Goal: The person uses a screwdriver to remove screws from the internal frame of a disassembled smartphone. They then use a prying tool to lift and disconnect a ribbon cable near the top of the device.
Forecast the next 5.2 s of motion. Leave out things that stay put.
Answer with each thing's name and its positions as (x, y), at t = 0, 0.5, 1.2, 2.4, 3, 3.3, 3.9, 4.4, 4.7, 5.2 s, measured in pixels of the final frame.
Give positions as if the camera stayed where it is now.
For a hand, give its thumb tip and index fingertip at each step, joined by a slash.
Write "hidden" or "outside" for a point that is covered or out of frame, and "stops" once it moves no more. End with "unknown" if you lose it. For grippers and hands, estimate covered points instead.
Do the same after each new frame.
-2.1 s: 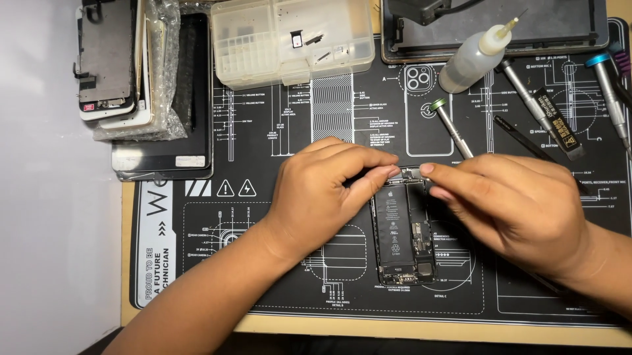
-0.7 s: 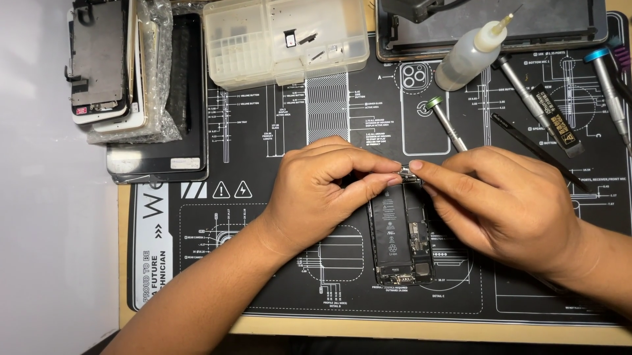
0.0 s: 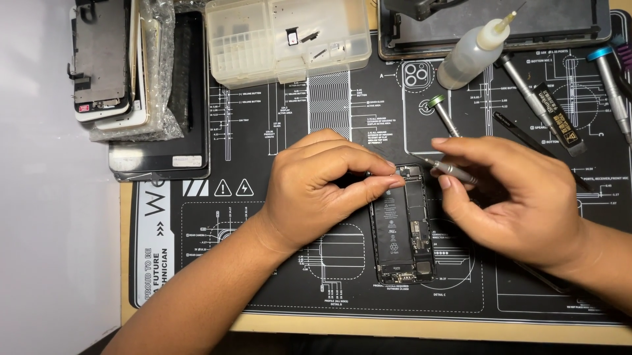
silver screwdriver with red cap: (468, 178) (458, 194) (459, 185) (456, 180) (455, 179) (454, 179) (455, 179) (456, 175) (448, 171) (445, 172)
left hand: (401, 183)/(391, 176) (402, 189)/(386, 181) (400, 179)/(388, 177) (395, 171)/(387, 171) (394, 172)/(388, 172) (392, 171)/(391, 171) (394, 177)/(390, 172) (396, 178)/(387, 162) (389, 171)/(383, 156) (386, 170)/(379, 161)
right hand: (443, 178)/(440, 143) (434, 198)/(432, 181) (435, 191)/(432, 175) (433, 183)/(432, 169) (432, 184)/(431, 170) (431, 183)/(433, 169) (432, 184)/(432, 170) (435, 176)/(433, 165) (429, 172)/(428, 163) (424, 167)/(419, 165)

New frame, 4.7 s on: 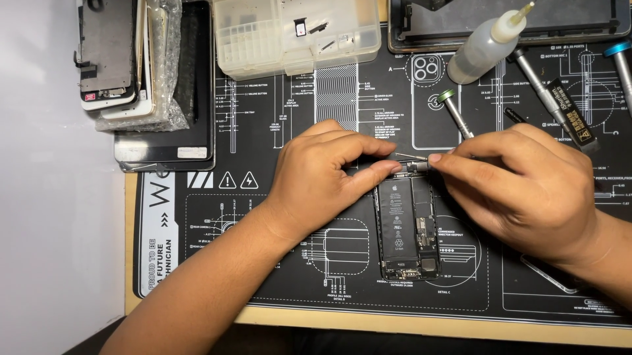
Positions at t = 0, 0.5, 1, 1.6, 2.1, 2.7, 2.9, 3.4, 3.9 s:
silver screwdriver with red cap: (458, 166) (454, 167) (454, 168) (454, 169) (455, 169) (457, 169) (463, 164) (470, 158) (498, 151)
left hand: (397, 165)/(391, 149) (394, 164)/(387, 154) (390, 161)/(386, 159) (390, 163)/(387, 159) (392, 165)/(388, 155) (389, 167)/(390, 158) (384, 164)/(387, 161) (341, 131)/(343, 135) (384, 292)/(411, 162)
right hand: (438, 166)/(437, 157) (433, 162)/(427, 160) (430, 165)/(427, 161) (433, 166)/(426, 164) (434, 165)/(427, 163) (438, 168)/(433, 161) (443, 165)/(440, 158) (448, 157)/(449, 149) (487, 147)/(479, 131)

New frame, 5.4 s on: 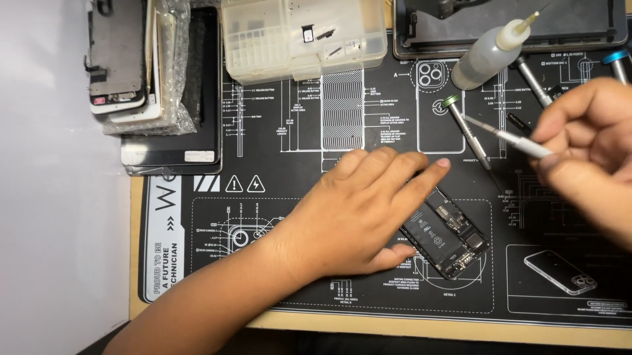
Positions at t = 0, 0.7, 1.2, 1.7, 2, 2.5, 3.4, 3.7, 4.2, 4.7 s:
opened smartphone with exposed battery: (434, 226) (433, 225) (437, 223) (413, 119) (393, 101) (416, 125) (403, 118) (402, 117) (416, 141) (414, 141)
silver screwdriver with red cap: (538, 151) (557, 124) (579, 118) (598, 123) (546, 112) (499, 143) (473, 124) (472, 123) (505, 153) (491, 162)
left hand: (415, 256)/(441, 162) (415, 237)/(443, 197) (413, 238)/(429, 202) (396, 134)/(394, 116) (392, 119)/(380, 73) (405, 155)/(394, 107) (394, 142)/(383, 92) (393, 141)/(384, 94) (385, 168)/(395, 118) (386, 172)/(393, 120)
right hand: (542, 160)/(540, 139) (581, 139)/(579, 113) outside/(598, 85) outside/(621, 71) (523, 127)/(562, 39) (469, 156)/(566, 89) (444, 141)/(505, 83) (445, 139)/(505, 80) (468, 159)/(565, 113) (456, 171)/(549, 131)

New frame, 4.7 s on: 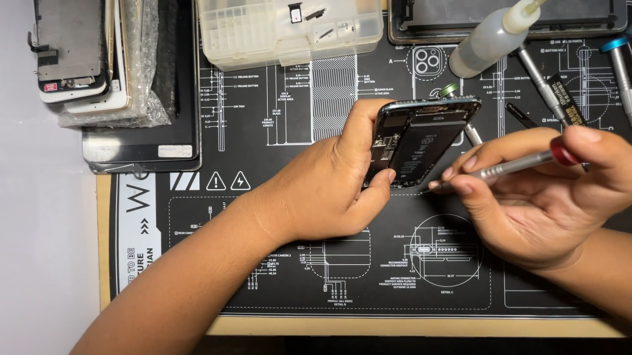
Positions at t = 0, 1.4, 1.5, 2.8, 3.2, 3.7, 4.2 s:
opened smartphone with exposed battery: (417, 144) (410, 126) (410, 126) (409, 128) (409, 130) (412, 131) (416, 134)
silver screwdriver with red cap: (504, 170) (442, 166) (440, 167) (427, 169) stops
left hand: (387, 177)/(394, 121) (393, 159)/(389, 102) (394, 159)/(389, 102) (394, 159)/(385, 101) (393, 161)/(391, 102) (392, 161)/(387, 101) (393, 167)/(390, 110)
right hand: (461, 177)/(575, 140) (410, 181)/(480, 136) (409, 185)/(477, 136) (430, 170)/(453, 141) (412, 176)/(449, 132) (412, 175)/(449, 138) (417, 169)/(447, 138)

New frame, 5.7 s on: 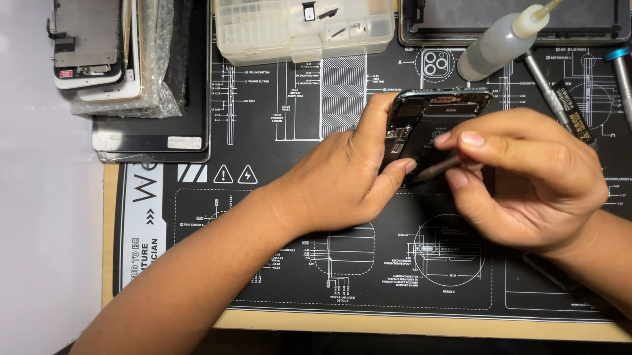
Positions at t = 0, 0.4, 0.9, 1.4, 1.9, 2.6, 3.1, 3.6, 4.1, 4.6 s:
opened smartphone with exposed battery: (428, 133) (425, 134) (423, 132) (423, 115) (329, 0) (383, 238) (399, 194) (369, 204) (375, 212) (377, 213)
silver screwdriver with red cap: (439, 168) (439, 168) (436, 162) (538, 261) (427, 160) (459, 184) (439, 184) (519, 138) (548, 142) (479, 146)
left hand: (407, 164)/(405, 108) (406, 164)/(403, 109) (405, 162)/(401, 108) (409, 148)/(400, 91) (324, 54)/outside (372, 229)/(389, 187) (412, 184)/(405, 130) (403, 208)/(402, 172) (400, 219)/(388, 183) (312, 127)/(306, 133)
right hand: (444, 166)/(471, 141) (439, 172)/(465, 139) (432, 159)/(451, 131) (515, 241)/(530, 250) (430, 177)/(449, 163) (445, 185)/(447, 182) (423, 194)/(432, 199) (511, 138)/(494, 138) (566, 123)/(541, 127) (475, 161)/(472, 134)

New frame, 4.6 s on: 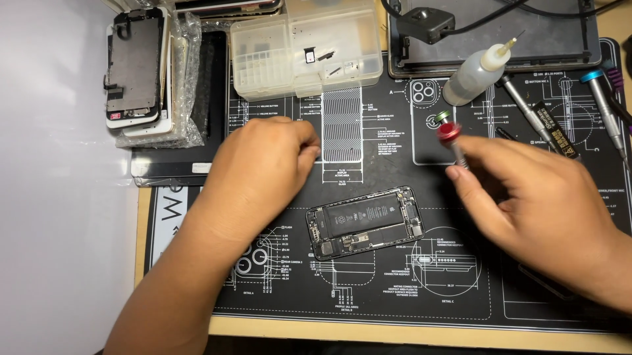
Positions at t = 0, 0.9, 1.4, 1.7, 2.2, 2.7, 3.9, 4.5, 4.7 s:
silver screwdriver with red cap: (460, 161) (439, 175) (440, 175) (436, 180) (495, 150) (503, 174) (497, 183) (490, 184) (487, 185)
left hand: (309, 148)/(305, 154) (336, 153)/(331, 148) (391, 188)/(384, 184) (401, 207)/(404, 203) (411, 201)/(414, 195) (409, 200)/(412, 194) (410, 225)/(414, 216) (406, 221)/(412, 220) (401, 219)/(410, 223)
right hand: (457, 175)/(453, 150) (435, 188)/(436, 159) (433, 184)/(441, 166) (431, 186)/(437, 175) (478, 167)/(508, 128) (469, 187)/(500, 159) (469, 203)/(549, 151) (466, 201)/(534, 155) (464, 203)/(530, 156)

